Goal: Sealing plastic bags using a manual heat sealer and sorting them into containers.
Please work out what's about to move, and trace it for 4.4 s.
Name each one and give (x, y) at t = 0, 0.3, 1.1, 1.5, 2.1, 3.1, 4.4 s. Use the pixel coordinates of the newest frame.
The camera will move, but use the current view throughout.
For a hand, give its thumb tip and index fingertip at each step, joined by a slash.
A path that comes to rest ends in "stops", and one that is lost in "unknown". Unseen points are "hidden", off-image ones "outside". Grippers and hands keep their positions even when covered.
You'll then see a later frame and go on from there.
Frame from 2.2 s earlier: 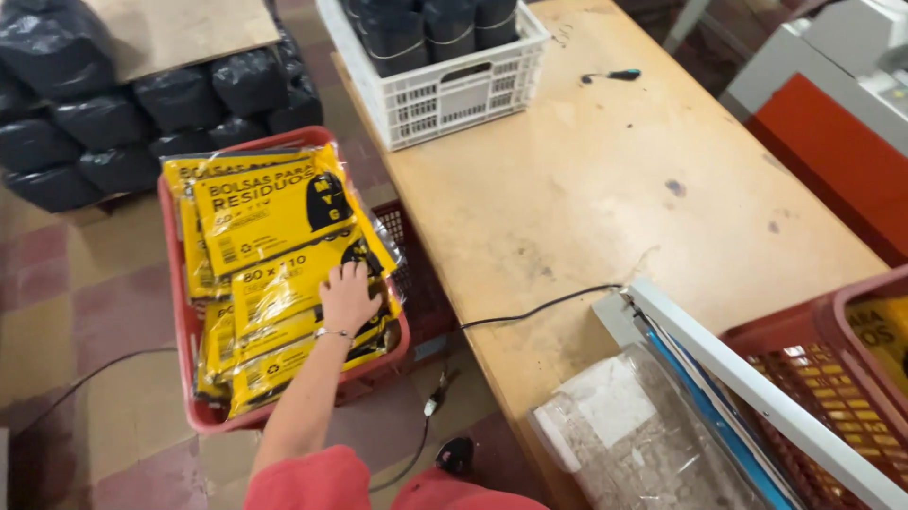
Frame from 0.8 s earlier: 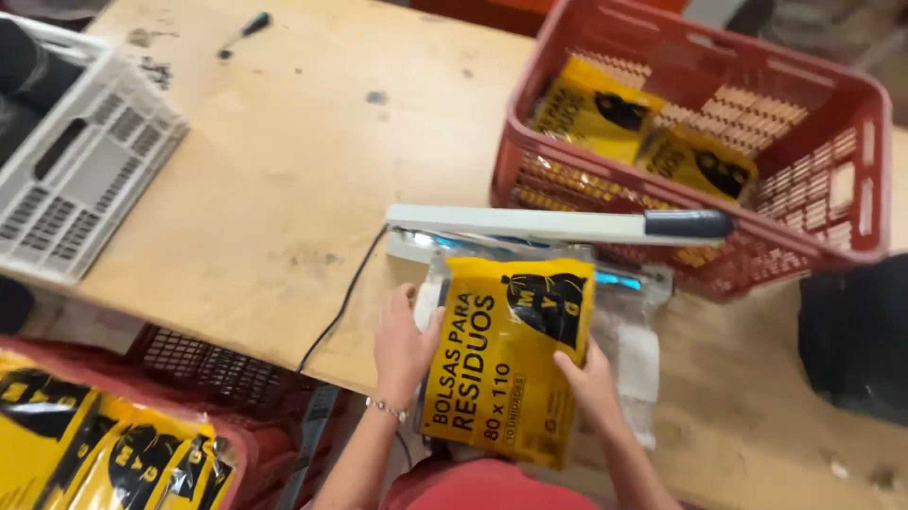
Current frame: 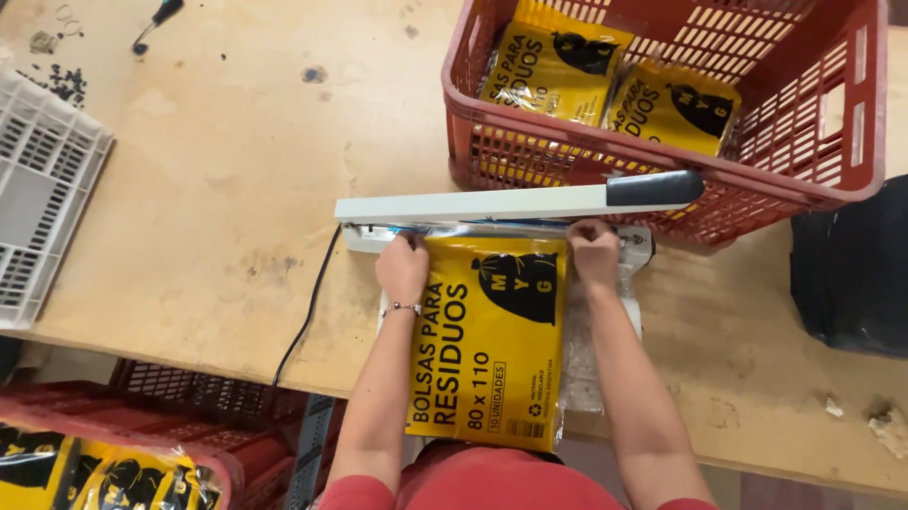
yellow packet of trash bags: (490, 340) (485, 339) (492, 334) (491, 333) (488, 318) (488, 307) (489, 327)
white heat sealer with lever arm: (504, 213) (504, 213) (504, 213) (494, 222) (488, 227) (495, 227) (495, 213)
left hand: (418, 237)/(417, 243) (411, 230)/(410, 234) (416, 242)/(421, 233) (416, 243)/(412, 241) (437, 275)/(411, 276) (437, 277)/(414, 277) (439, 287)/(416, 290)
right hand: (572, 230)/(571, 226) (555, 241)/(560, 236) (568, 236)/(572, 237) (497, 195)/(516, 207) (500, 199)/(515, 208) (499, 197)/(514, 215) (550, 198)/(530, 194)

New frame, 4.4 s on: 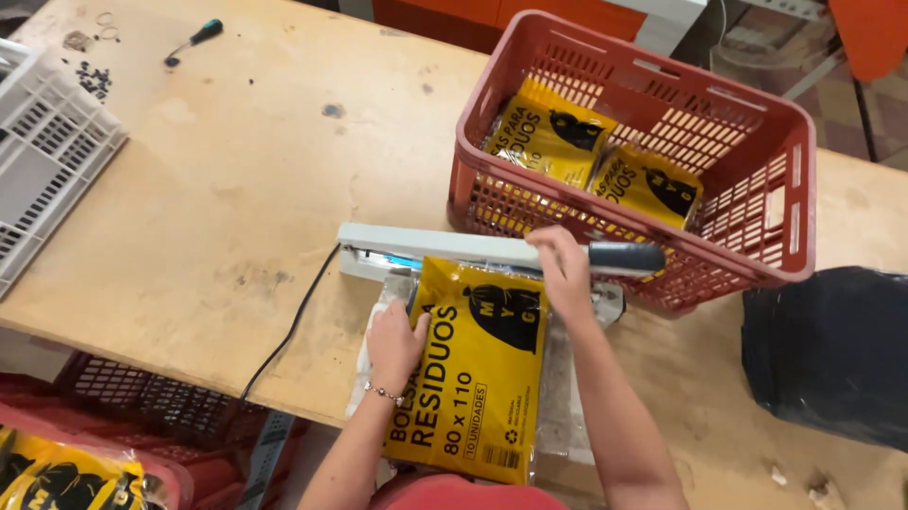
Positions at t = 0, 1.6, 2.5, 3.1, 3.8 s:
yellow packet of trash bags: (468, 366) hidden (553, 136) stops
yellow packet of trash bags: (92, 484) outside (273, 346) (464, 363) (473, 364)
left hand: (429, 318)/(406, 318) (143, 493)/(116, 463) (275, 451)/(301, 421) (422, 292)/(406, 283) (415, 266)/(411, 272)
right hand: (543, 247)/(526, 241) (452, 277)/(447, 272) (356, 405)/(373, 355) (540, 315)/(549, 311) (548, 291)/(548, 285)

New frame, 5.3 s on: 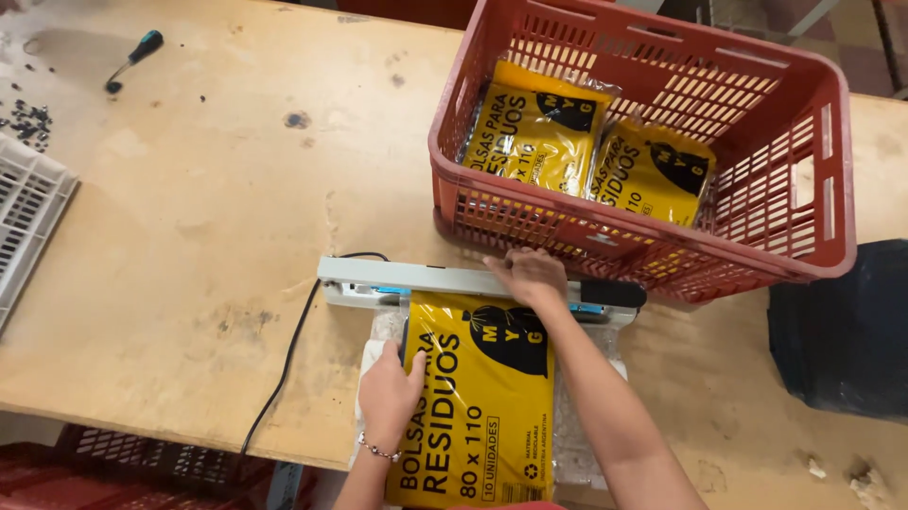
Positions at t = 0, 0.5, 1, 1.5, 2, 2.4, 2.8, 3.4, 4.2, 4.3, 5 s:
yellow packet of trash bags: (475, 397) (477, 398) (473, 400) (470, 394) (469, 378) (469, 376) (591, 83) (550, 132) stops
small piece of pastry: (816, 468) (816, 468) (816, 468) (816, 468) (816, 468) (816, 468) (816, 468) (816, 468) outside outside hidden
left hand: (422, 353)/(403, 355) (431, 350)/(406, 355) (432, 353)/(406, 358) (426, 357)/(409, 360) (412, 372)/(407, 379) (408, 425)/(403, 418) (353, 486)/(323, 459) (366, 445)/(366, 430) (412, 483)/(398, 468) (405, 488)/(391, 470) outside
right hand: (485, 256)/(510, 266) (487, 254)/(511, 267) (490, 255)/(511, 269) (495, 257)/(508, 270) (520, 300)/(516, 290) (531, 419)/(535, 394) (699, 161)/(709, 136) (760, 453)/(761, 445) outside outside outside

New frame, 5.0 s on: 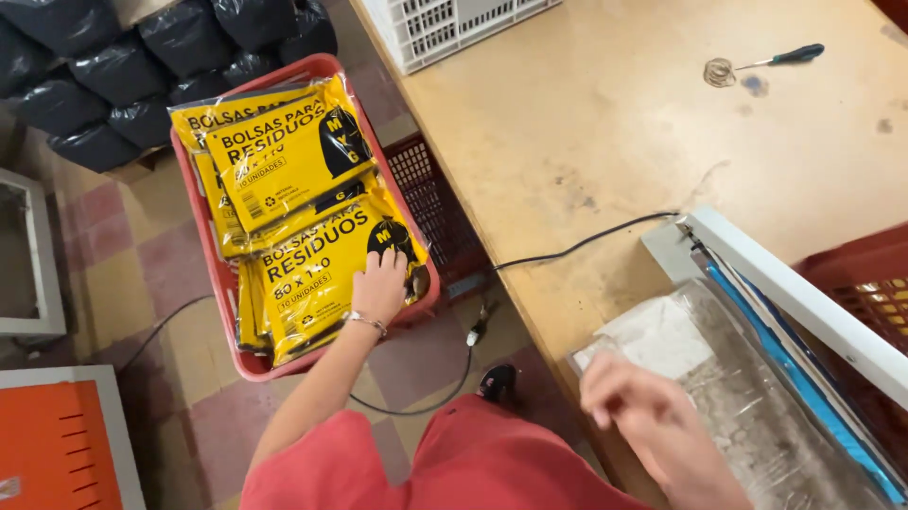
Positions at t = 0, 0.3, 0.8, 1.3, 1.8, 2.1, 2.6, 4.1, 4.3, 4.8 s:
yellow packet of trash bags: (333, 269) (333, 265) (659, 285) (774, 449) (728, 444) (731, 434) (747, 436) (798, 422) (802, 421) (815, 423)
white heat sealer with lever arm: (802, 326) (802, 326) (802, 326) (802, 326) (802, 326) (802, 326) (802, 326) (789, 351) stops
left hand: (400, 283)/(399, 258) (383, 241)/(379, 247) (611, 313)/(593, 258) (714, 355)/(706, 349) (715, 302)/(699, 304) (724, 291)/(706, 290) (719, 286)/(701, 287) (712, 346)/(681, 324) stops
right hand: (615, 411)/(587, 415) (540, 352)/(528, 348) (582, 361)/(624, 320) (760, 479)/(779, 467) (833, 442)/(836, 448) (849, 436)/(858, 440) (889, 440)/(877, 438) (865, 361)/(835, 370) stops

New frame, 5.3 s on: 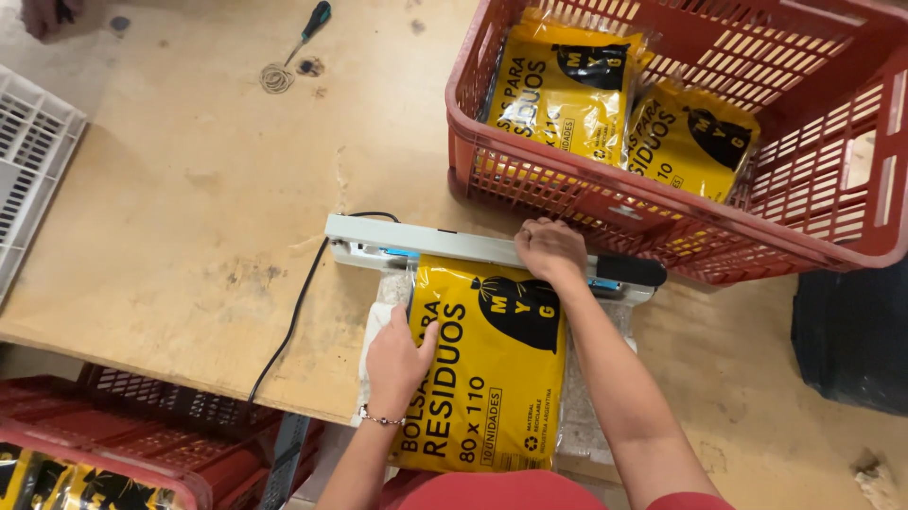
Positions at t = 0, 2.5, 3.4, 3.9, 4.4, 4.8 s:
yellow packet of trash bags: (480, 364) hidden (568, 89) stops
yellow packet of trash bags: hidden outside (476, 388) (480, 384) (479, 375) (483, 372)
white heat sealer with lever arm: (494, 254) (500, 229) stops
left hand: (436, 322)/(407, 313) outside (414, 368)/(379, 337) (414, 283)/(413, 289) (415, 258)/(408, 266) (411, 259)/(406, 259)
right hand: (524, 230)/(526, 244) (435, 378)/(432, 375) (523, 381)/(551, 348) (565, 291)/(573, 294) (568, 282)/(573, 286) (572, 282)/(574, 279)

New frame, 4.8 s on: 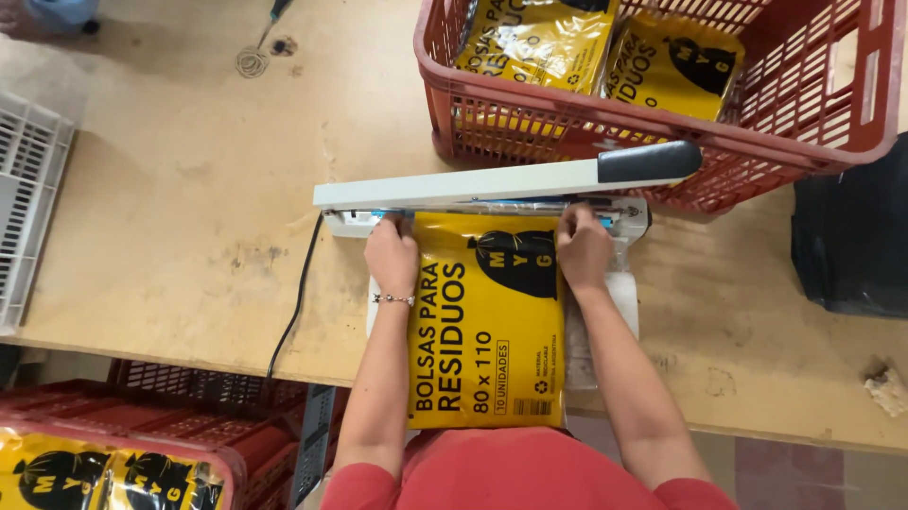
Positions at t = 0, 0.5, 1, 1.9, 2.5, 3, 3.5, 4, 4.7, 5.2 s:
yellow packet of trash bags: (487, 320) (491, 320) (487, 315) (486, 315) (487, 305) (489, 308) (486, 324) (492, 321) (507, 348) (505, 342)
white heat sealer with lever arm: (494, 186) (494, 186) (490, 190) (476, 206) (474, 204) (474, 204) (476, 207) (486, 205) stops
left hand: (404, 220)/(400, 222) (407, 228)/(410, 222) (407, 221)/(397, 221) (437, 284)/(401, 271) (435, 275)/(409, 277) (441, 272)/(415, 287) (444, 275)/(417, 288) (443, 285)/(419, 291) (433, 229)/(433, 230) (427, 227)/(430, 226)
right hand: (565, 224)/(566, 220) (562, 218)/(559, 208) (529, 202)/(534, 203) (480, 181)/(508, 180) (474, 186)/(508, 182) (474, 187)/(508, 188) (489, 187)/(509, 187) (532, 204)/(528, 208) (569, 238)/(566, 236) (593, 238)/(595, 227)

